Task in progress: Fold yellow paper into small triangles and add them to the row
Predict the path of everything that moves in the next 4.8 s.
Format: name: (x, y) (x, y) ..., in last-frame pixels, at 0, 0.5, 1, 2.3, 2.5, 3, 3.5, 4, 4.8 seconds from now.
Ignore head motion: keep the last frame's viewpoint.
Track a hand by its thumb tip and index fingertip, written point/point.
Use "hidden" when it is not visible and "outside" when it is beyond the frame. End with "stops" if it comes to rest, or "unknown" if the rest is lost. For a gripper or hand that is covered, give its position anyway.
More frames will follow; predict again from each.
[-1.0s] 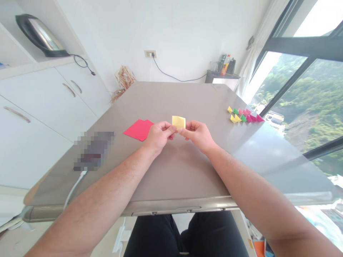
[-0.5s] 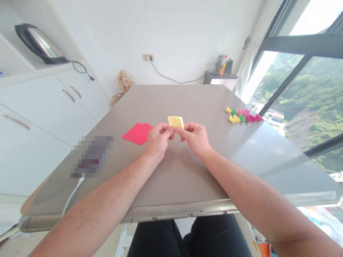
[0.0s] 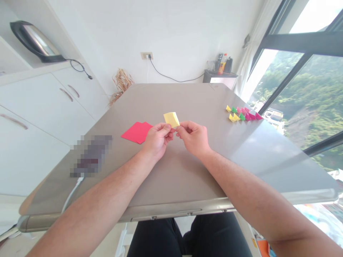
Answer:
folded yellow paper: (171, 120) (172, 120) (172, 120) (172, 129) (172, 129) (173, 131) (172, 132) (171, 131) (180, 128)
left hand: (173, 126)/(171, 130) (173, 125)/(171, 130) (172, 125)/(170, 130) (177, 126)/(176, 132) (177, 126)/(175, 131) (174, 125)/(172, 127) (174, 125)/(173, 128) (178, 128)/(176, 134) (182, 132)/(175, 139)
right hand: (179, 128)/(175, 129) (180, 128)/(175, 131) (179, 125)/(178, 131) (173, 130)/(179, 139) (173, 129)/(179, 138) (173, 131)/(179, 139) (173, 132)/(179, 140) (172, 132)/(179, 140) (178, 130)/(182, 134)

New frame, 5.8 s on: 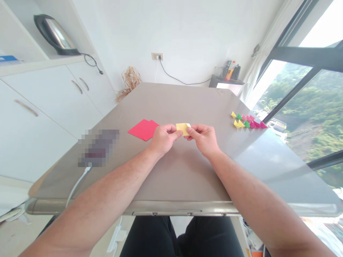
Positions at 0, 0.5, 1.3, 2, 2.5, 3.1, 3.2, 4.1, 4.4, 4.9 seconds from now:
left hand: (184, 132)/(178, 138) (184, 129)/(183, 130) stops

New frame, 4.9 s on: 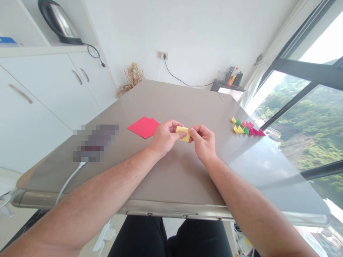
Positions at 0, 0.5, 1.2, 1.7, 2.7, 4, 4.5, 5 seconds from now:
folded yellow paper: (183, 133) (186, 134) (184, 132) (183, 132) (181, 127) (182, 130) (180, 131) (178, 132)
left hand: (188, 133)/(183, 129) (192, 134)/(186, 130) (188, 131)/(182, 127) (188, 132)/(182, 128) (182, 128)/(178, 131) (183, 134)/(179, 138) unknown
right hand: (190, 129)/(189, 135) (191, 128)/(192, 134) (193, 126)/(191, 132) (188, 130)/(190, 135) (182, 136)/(189, 138) (229, 104)/(230, 110) (229, 109)/(230, 116) (228, 111)/(229, 118)

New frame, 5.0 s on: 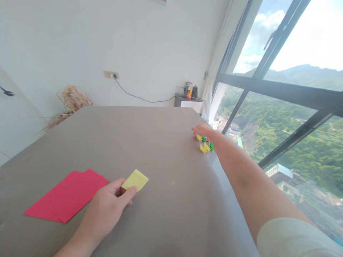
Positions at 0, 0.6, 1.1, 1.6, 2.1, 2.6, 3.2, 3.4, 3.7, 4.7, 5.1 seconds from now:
left hand: (136, 186)/(132, 191) (136, 185)/(133, 193) (138, 185)/(137, 182) (142, 189)/(139, 186) (137, 185)/(133, 180) (131, 183)/(127, 171) (132, 187)/(131, 182) (132, 188)/(131, 182) (129, 186)/(127, 182) (127, 187)/(126, 181) (125, 187)/(127, 181)
right hand: (193, 129)/(196, 136) (193, 131)/(195, 137) (128, 178)/(137, 168) (132, 175)/(139, 180) (138, 183)/(139, 175) (141, 180)/(140, 178) (139, 187)/(139, 184) (138, 188)/(139, 186) (135, 190)/(135, 185) (143, 185)/(132, 183) (143, 185)/(131, 182)

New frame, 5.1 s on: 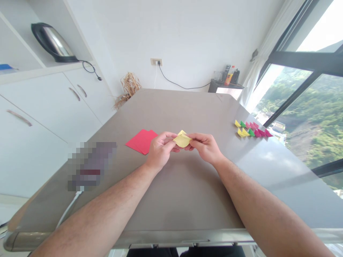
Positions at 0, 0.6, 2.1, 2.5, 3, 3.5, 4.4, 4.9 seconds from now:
right hand: (190, 143)/(182, 139) (189, 142)/(185, 141) (182, 142)/(186, 145) (183, 142)/(186, 145) (185, 143)/(188, 146) (184, 141)/(189, 145) (184, 141)/(189, 144) (183, 143)/(189, 148)

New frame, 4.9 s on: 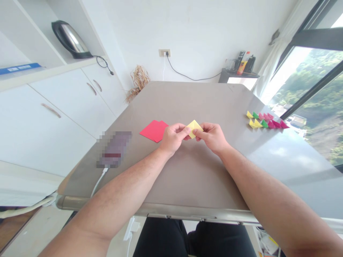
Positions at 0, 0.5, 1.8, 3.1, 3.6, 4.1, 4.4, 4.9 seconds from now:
folded yellow paper: (193, 128) (188, 122) (190, 131) stops
left hand: (193, 129)/(190, 132) (186, 123)/(185, 126) (188, 129)/(189, 127) (192, 130)/(190, 131) (192, 131)/(190, 131) (192, 131)/(190, 131) (192, 131)/(190, 132) (194, 134)/(190, 136)
right hand: (193, 131)/(198, 136) (193, 124)/(196, 127) (196, 130)/(191, 127) (192, 131)/(192, 131) (191, 132)/(193, 133) (192, 131)/(192, 132) (193, 131)/(194, 133) (195, 130)/(196, 133)

